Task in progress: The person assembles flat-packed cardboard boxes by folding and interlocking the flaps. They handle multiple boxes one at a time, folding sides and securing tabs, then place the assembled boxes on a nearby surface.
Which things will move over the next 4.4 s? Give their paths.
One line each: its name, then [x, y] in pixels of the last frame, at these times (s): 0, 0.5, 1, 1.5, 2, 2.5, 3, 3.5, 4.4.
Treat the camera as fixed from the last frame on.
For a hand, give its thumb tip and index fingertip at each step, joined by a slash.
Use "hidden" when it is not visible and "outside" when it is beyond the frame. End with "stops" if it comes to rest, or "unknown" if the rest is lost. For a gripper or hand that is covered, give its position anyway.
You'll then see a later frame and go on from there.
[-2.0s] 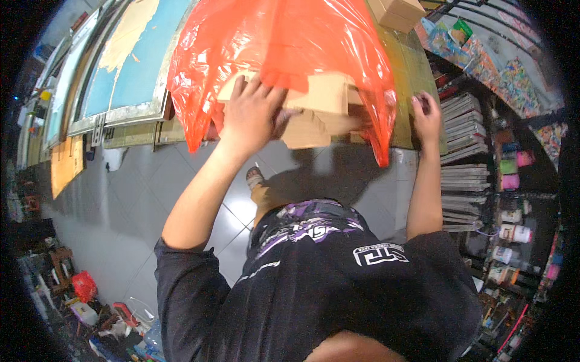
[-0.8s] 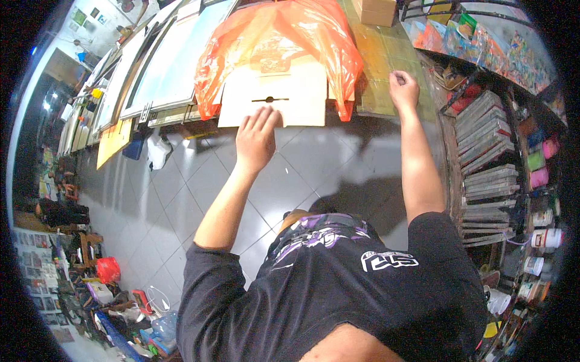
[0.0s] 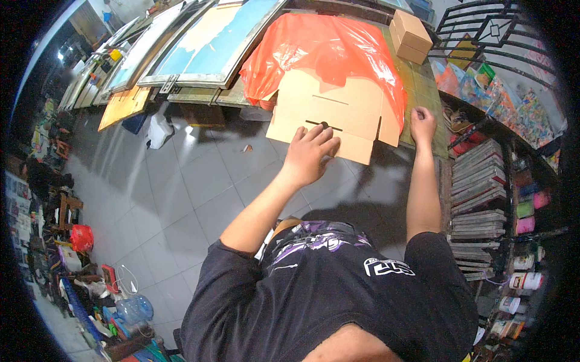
brown cardboard box blank: [328, 105] [325, 103] [325, 103] [323, 106] [340, 114] [335, 118] [336, 143] [353, 128] [309, 47]
red plastic bag: [322, 50] [326, 48] [331, 50] [336, 53] [336, 53] [327, 52] [255, 82] stops
left hand: [328, 156]/[336, 137] [241, 81]/[248, 80] [248, 93]/[250, 96] [265, 106]/[266, 114] [274, 118]/[271, 118] [229, 82]/[223, 83] [255, 131]/[262, 126] [184, 139]/[199, 111] [261, 70]/[261, 48]
right hand: [414, 110]/[415, 108] [421, 109]/[422, 108] [399, 121]/[401, 119] [392, 127]/[389, 135] [410, 133]/[414, 129] [411, 135]/[411, 128] [422, 175]/[414, 159] [474, 176]/[467, 137] [326, 93]/[322, 67]

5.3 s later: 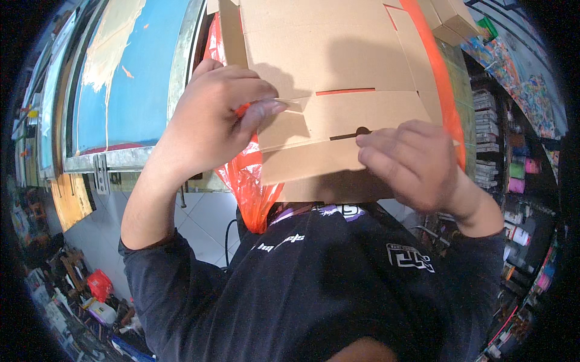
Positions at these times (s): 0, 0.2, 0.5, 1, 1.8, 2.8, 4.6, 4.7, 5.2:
brown cardboard box blank: [331, 72] [327, 60] [318, 42] [318, 49] [357, 78] [334, 54] [372, 102] [366, 94] [365, 57]
left hand: [270, 107]/[268, 102] [270, 97]/[268, 91] [252, 79]/[256, 75] [219, 93]/[218, 80] [265, 101]/[271, 91] [284, 103]/[284, 95] [296, 127]/[290, 122] [303, 128]/[296, 125] [307, 120]/[297, 109]
right hand: [381, 171]/[368, 150] [383, 119]/[368, 104] [374, 59]/[363, 50] [393, 132]/[383, 111] [421, 94]/[430, 89] [428, 79]/[429, 60] [432, 129]/[445, 98] [418, 170]/[420, 150] [445, 130]/[442, 115]

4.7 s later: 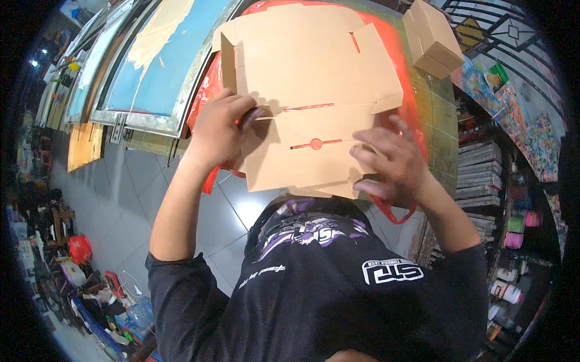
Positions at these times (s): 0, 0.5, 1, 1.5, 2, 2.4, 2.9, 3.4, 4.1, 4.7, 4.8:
brown cardboard box blank: [308, 91] [299, 59] [290, 41] [304, 75] [323, 62] [323, 53] [322, 49] [320, 34] [333, 34] [333, 28] [333, 28]
left hand: [258, 111]/[254, 108] [255, 101]/[258, 99] [218, 94]/[228, 58] [244, 113]/[249, 104] [267, 106]/[287, 83] [283, 119]/[265, 42] [294, 110]/[271, 42] [304, 77]/[306, 47] [288, 77]/[288, 40] [277, 77]/[269, 38] [271, 74]/[267, 33]
right hand: [365, 172]/[360, 146] [369, 115]/[359, 98] [391, 71]/[382, 56] [391, 136]/[382, 112] [393, 82]/[384, 71] [391, 75]/[379, 65] [384, 55]/[376, 47] [371, 38]/[366, 33] [403, 72]/[397, 64] [388, 74]/[379, 63] [385, 73]/[377, 59]

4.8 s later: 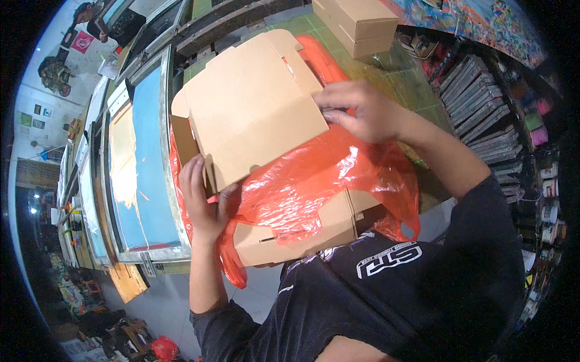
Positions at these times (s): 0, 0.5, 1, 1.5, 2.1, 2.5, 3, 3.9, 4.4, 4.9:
brown cardboard box blank: [252, 107] [246, 103] [237, 108] [228, 97] [283, 192] [290, 202] [305, 216] [297, 181] [299, 204] [298, 201]
left hand: [234, 183]/[202, 158] [232, 172]/[208, 146] [234, 170]/[212, 144] [235, 151]/[216, 147] [273, 242]/[267, 228] [294, 259]/[295, 231] [307, 283]/[314, 255] [205, 181]/[203, 174] [248, 223]/[254, 213] [244, 228]/[253, 213]
right hand: [330, 115]/[313, 105] [331, 104]/[317, 77] [323, 114]/[304, 86] [296, 110]/[275, 96] [371, 189]/[345, 181] [359, 226]/[334, 217] [362, 251]/[343, 244] [353, 90]/[349, 78] [360, 170]/[345, 169] [358, 172]/[345, 172]

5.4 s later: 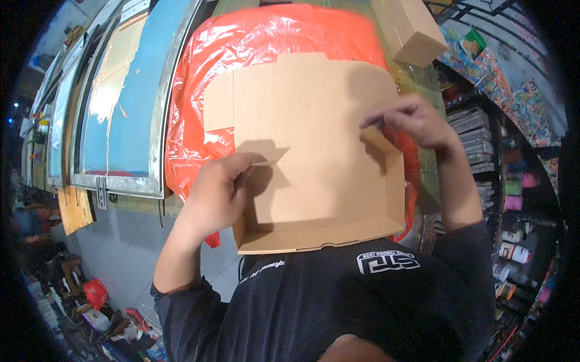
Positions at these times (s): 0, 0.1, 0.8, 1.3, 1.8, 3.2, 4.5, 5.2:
brown cardboard box blank: [313, 158] [313, 156] [307, 169] [306, 173] [311, 158] [309, 179] [337, 177] [330, 185]
left hand: [237, 179]/[258, 160] [238, 179]/[259, 160] [246, 178]/[261, 157] [242, 180]/[259, 159] [237, 186]/[262, 158] [251, 183]/[267, 159] [181, 185]/[186, 138] [185, 188]/[219, 127]
right hand: [379, 119]/[369, 118] [365, 81]/[357, 80] [304, 99]/[283, 78] [303, 97]/[286, 76] [301, 60]/[310, 47] [348, 115]/[316, 95] [453, 142]/[453, 121] [439, 174]/[424, 149]

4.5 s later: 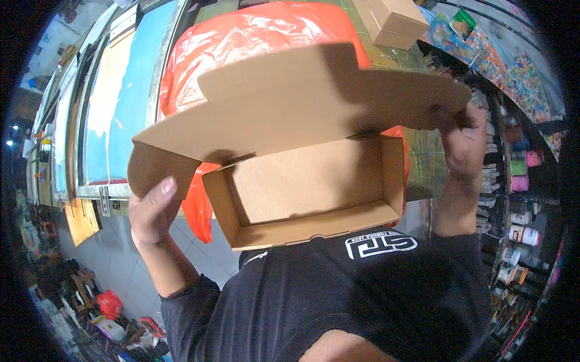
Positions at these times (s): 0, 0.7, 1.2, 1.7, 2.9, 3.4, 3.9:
brown cardboard box blank: [306, 163] [297, 171] [287, 175] [275, 124] [282, 109] [269, 139] [269, 139]
left hand: [164, 185]/[168, 143] [161, 184]/[193, 129] [172, 191]/[191, 131] [133, 123]/[160, 94] [259, 143]/[237, 134] [202, 284]/[184, 280] [259, 358]/[262, 351]
right hand: [433, 115]/[429, 92] [420, 149]/[402, 126] [419, 133]/[407, 93] [378, 47]/[360, 21] [356, 87]/[344, 70] [388, 151]/[408, 104] [263, 284]/[259, 271]

